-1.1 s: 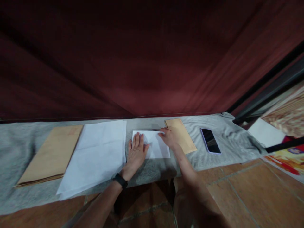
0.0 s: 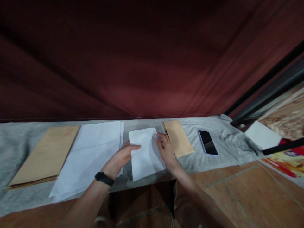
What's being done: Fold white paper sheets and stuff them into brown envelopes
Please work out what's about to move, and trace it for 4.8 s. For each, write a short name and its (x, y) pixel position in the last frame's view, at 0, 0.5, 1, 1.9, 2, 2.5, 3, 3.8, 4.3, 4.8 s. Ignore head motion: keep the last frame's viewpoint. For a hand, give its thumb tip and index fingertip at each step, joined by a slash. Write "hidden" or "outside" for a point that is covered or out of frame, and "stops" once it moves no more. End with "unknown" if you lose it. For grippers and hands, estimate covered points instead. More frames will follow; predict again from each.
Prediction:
right hand: (157, 142)/(155, 137) (158, 143)/(159, 134) (146, 150)/(148, 140) (155, 150)/(157, 140) (155, 150)/(158, 140) (143, 150)/(140, 144) (155, 143)/(158, 134) (164, 164)/(156, 159) (161, 156)/(162, 162) (161, 150)/(160, 152)

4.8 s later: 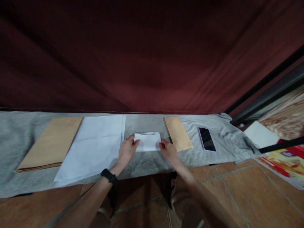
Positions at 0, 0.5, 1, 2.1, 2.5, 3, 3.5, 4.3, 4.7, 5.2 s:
left hand: (138, 140)/(136, 144) (135, 141)/(136, 144) (136, 140)/(134, 140) (139, 142)/(141, 135) (148, 146)/(145, 137) (147, 148)/(143, 137) (146, 149)/(143, 138) (142, 143)/(148, 132) (149, 146)/(150, 137) (143, 144)/(140, 135)
right hand: (161, 144)/(160, 146) (160, 142)/(160, 144) (159, 142)/(162, 140) (146, 147)/(150, 137) (153, 145)/(154, 136) (152, 142)/(152, 134) (151, 140)/(151, 133) (156, 141)/(150, 142) (155, 141)/(150, 136) (154, 143)/(158, 134)

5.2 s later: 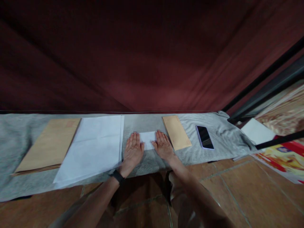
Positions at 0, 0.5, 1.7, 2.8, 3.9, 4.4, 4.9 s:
folded white paper sheet: (147, 141) (145, 141) (148, 135) (149, 140) (142, 136) (148, 137) (149, 144)
right hand: (153, 143)/(156, 133) (153, 143)/(157, 134) (151, 136)/(151, 136) (152, 149)/(147, 143) (147, 142)/(150, 145) (166, 135)/(166, 136) (145, 143)/(147, 135)

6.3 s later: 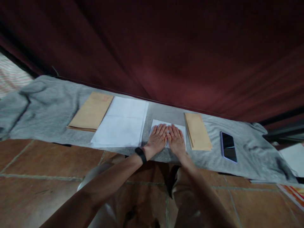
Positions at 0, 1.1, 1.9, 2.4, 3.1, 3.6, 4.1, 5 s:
folded white paper sheet: (168, 135) (168, 135) (168, 135) (168, 135) (168, 135) (168, 135) (168, 133) (169, 127)
left hand: (166, 137)/(168, 129) (165, 139)/(166, 130) (166, 133)/(165, 124) (163, 134)/(163, 124) (162, 137)/(161, 126) (162, 137)/(161, 126) (161, 136)/(161, 126) (167, 130)/(167, 127)
right hand: (169, 135)/(169, 127) (169, 135)/(169, 128) (172, 136)/(174, 128) (169, 136)/(170, 128) (174, 139)/(179, 131) (181, 140)/(187, 135) (182, 137)/(182, 144) (168, 139)/(164, 133)

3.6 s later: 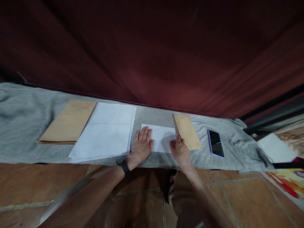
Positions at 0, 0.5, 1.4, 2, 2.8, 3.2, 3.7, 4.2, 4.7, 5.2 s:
folded white paper sheet: (158, 139) (158, 137) (158, 131) (157, 136) (156, 136) (156, 136) (156, 136) (156, 136) (156, 137) (159, 131)
left hand: (152, 141)/(151, 131) (152, 141)/(151, 130) (156, 135)/(157, 131) (147, 134)/(148, 129) (155, 140)/(151, 129) (156, 138)/(157, 129) (151, 137)/(149, 127) (153, 141)/(154, 131) (145, 131)/(142, 123) (150, 126)/(151, 126)
right hand: (172, 143)/(178, 137) (172, 140)/(172, 147) (157, 144)/(154, 137) (154, 141)/(155, 132) (164, 138)/(166, 130) (159, 135)/(158, 128) (163, 136)/(169, 128) (159, 139)/(161, 130) (169, 137)/(172, 128) (175, 130)/(175, 119)

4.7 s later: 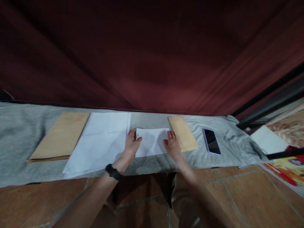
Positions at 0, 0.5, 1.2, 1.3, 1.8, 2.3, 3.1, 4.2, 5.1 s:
folded white paper sheet: (152, 142) (155, 135) (153, 144) (152, 144) (153, 143) (152, 143) (155, 140) (157, 147) (157, 140)
left hand: (141, 137)/(138, 129) (145, 132)/(146, 131) (136, 154)/(151, 150) (136, 154)/(152, 150) (136, 152)/(150, 151) (147, 161)/(156, 156) (145, 151)/(154, 144) (139, 160)/(149, 156) (146, 140)/(144, 144)
right hand: (166, 140)/(168, 131) (170, 132)/(170, 122) (171, 148)/(163, 145) (166, 145)/(160, 139) (158, 144)/(160, 134) (160, 144)/(162, 135) (164, 144)/(156, 143) (173, 156)/(161, 153) (168, 143)/(168, 140)

